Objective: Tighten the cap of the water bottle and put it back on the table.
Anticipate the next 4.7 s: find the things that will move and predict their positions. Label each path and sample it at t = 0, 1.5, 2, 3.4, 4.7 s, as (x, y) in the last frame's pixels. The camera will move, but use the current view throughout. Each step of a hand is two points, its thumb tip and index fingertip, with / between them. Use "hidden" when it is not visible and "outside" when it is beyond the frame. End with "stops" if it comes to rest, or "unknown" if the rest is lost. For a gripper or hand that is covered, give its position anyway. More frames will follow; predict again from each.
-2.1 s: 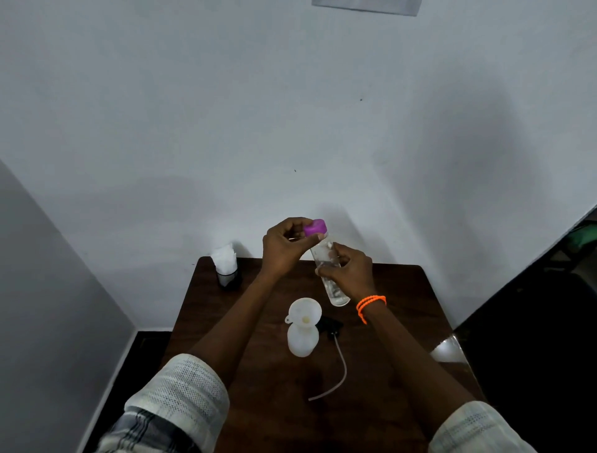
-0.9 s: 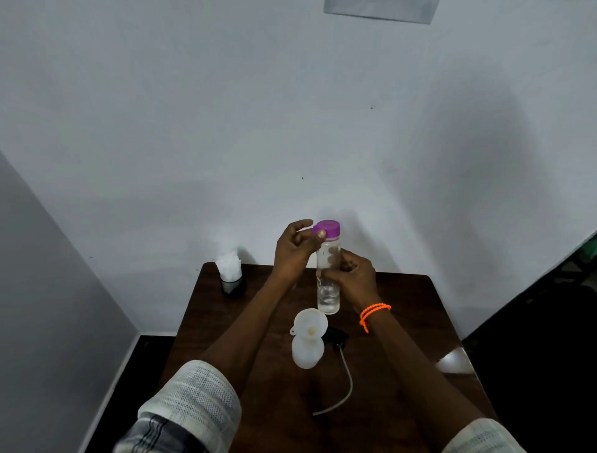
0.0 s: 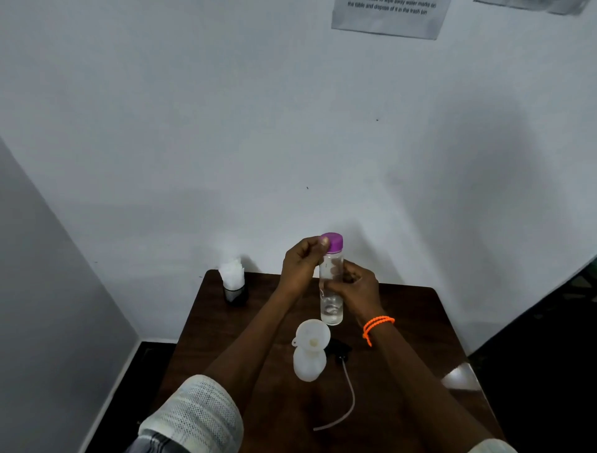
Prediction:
clear water bottle: (331, 285) (321, 291) (309, 285) (279, 278) (276, 280)
purple bottle cap: (332, 242) (317, 246) (313, 245) (279, 258) (277, 260)
left hand: (326, 240)/(328, 243) (331, 255)/(318, 245) (320, 256)/(319, 240) (275, 289)/(272, 277) (293, 321)/(295, 321)
right hand: (322, 285)/(329, 268) (315, 289)/(317, 277) (305, 284)/(309, 272) (274, 276)/(278, 272) (315, 311)/(320, 307)

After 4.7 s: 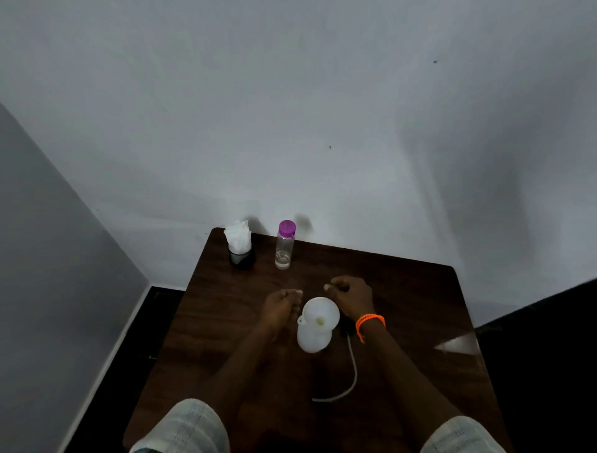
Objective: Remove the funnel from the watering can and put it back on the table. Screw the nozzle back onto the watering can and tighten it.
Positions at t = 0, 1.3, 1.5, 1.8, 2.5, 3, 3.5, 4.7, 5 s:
white funnel: (321, 314) (325, 306) (327, 291) (324, 276) (314, 271) stops
white spray bottle (watering can): (313, 337) (313, 337) (313, 337) (313, 337) (313, 337) (313, 337) (313, 337) (295, 332) (292, 337)
black spray nozzle with tube: (346, 326) (346, 326) (346, 326) (346, 326) (346, 326) (346, 326) (346, 326) (374, 287) (380, 258)
left hand: (301, 297)/(303, 297) (305, 306)/(308, 311) (307, 286)/(309, 293) (306, 284)/(307, 283) (304, 281)/(303, 277) (305, 282)/(305, 275) (307, 342)/(305, 314) (302, 362)/(294, 318) (299, 367)/(290, 319)
right hand: (326, 289)/(331, 284) (341, 303)/(340, 301) (343, 292)/(342, 287) (340, 287)/(336, 279) (314, 280)/(321, 268) (322, 280)/(335, 267) (352, 316)/(363, 316) (376, 287)/(377, 285) (383, 259)/(384, 256)

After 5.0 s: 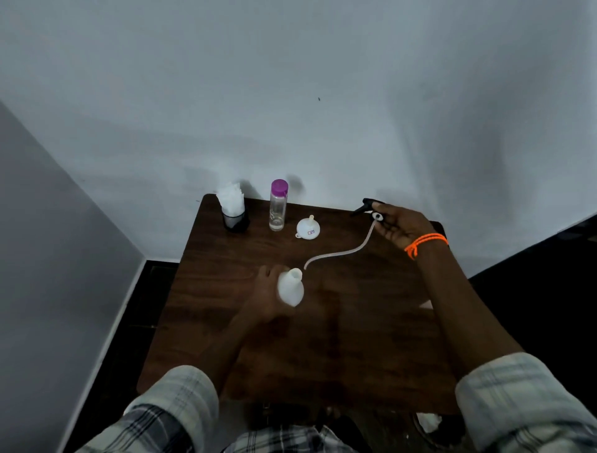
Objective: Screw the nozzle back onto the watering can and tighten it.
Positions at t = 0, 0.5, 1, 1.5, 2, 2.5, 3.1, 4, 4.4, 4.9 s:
white spray bottle (watering can): (290, 289) (291, 287) (302, 283) (296, 267) (305, 271) stops
black spray nozzle with tube: (371, 208) (357, 210) (310, 203) (306, 237) (315, 235) stops
left hand: (298, 313)/(287, 271) (301, 314)/(289, 267) (314, 313)/(297, 269) (311, 294)/(289, 253) (318, 299)/(298, 258) (321, 298)/(300, 252) stops
right hand: (374, 207)/(375, 205) (353, 212)/(360, 209) (300, 224)/(318, 213) (298, 254)/(308, 238) (307, 253)/(322, 238) (299, 255)/(316, 234) (300, 255)/(318, 250) (302, 261)/(316, 240) (300, 255)/(318, 245) (301, 254)/(321, 258)

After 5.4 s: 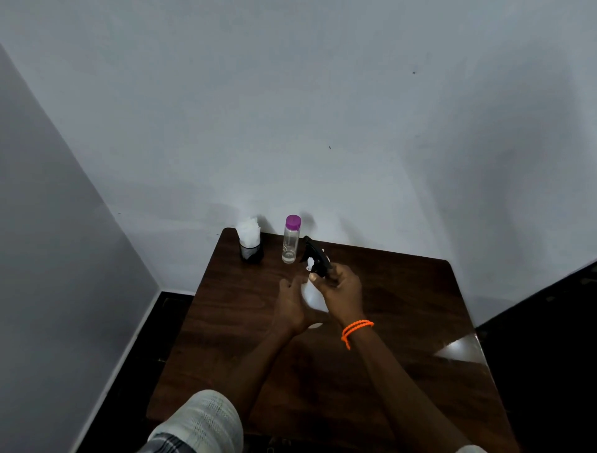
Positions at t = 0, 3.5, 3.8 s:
white spray bottle (watering can): (313, 299) (292, 384) (320, 396)
black spray nozzle with tube: (317, 258) (285, 323) (310, 332)
left hand: (330, 321)/(308, 284) (304, 399)/(285, 371) (333, 408)/(316, 376)
right hand: (310, 278)/(320, 273) (262, 325)/(272, 327) (290, 330)/(300, 341)

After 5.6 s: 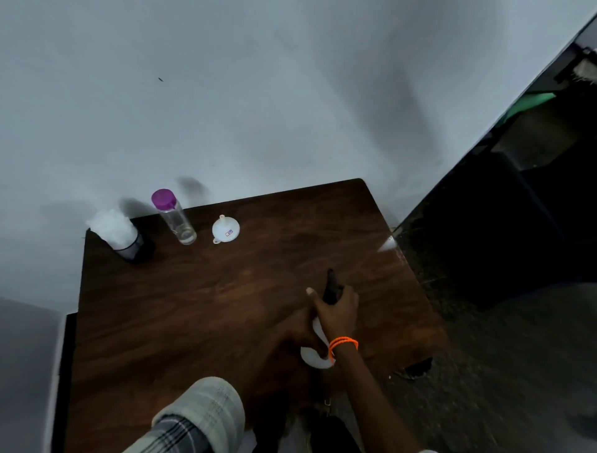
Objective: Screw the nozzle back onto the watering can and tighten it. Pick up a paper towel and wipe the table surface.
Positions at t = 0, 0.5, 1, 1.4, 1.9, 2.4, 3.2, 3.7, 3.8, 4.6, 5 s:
white spray bottle (watering can): (317, 345) (287, 278) (277, 225) (275, 215) stops
black spray nozzle with tube: (332, 287) (283, 237) (280, 201) (276, 190) stops
folded white paper towel: hidden hidden hidden hidden hidden hidden (114, 229) (111, 230) (108, 229) (154, 267) (141, 289)
right hand: (308, 290)/(332, 288) (275, 256)/(286, 251) (277, 214)/(283, 206) (274, 205)/(276, 195) unknown

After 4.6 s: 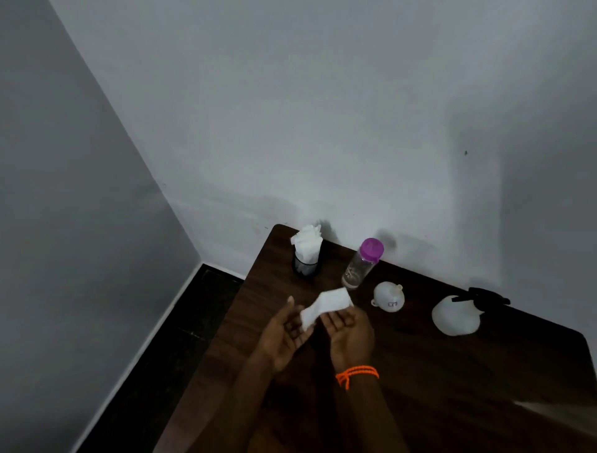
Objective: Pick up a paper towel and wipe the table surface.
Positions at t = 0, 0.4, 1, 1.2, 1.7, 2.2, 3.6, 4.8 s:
folded white paper towel: (326, 305) (297, 312) (291, 303) (291, 288) (275, 281) (250, 322) outside (309, 314)
left hand: (296, 302)/(309, 312) (271, 303)/(267, 301) (281, 325)/(276, 302) (282, 305)/(275, 282) (263, 301)/(260, 278) (235, 349)/(234, 320) outside (303, 340)/(294, 310)
right hand: (345, 312)/(344, 309) (318, 327)/(322, 325) (288, 333)/(293, 316) (284, 315)/(291, 302) (265, 308)/(274, 293) (239, 357)/(250, 331) outside (306, 344)/(309, 325)

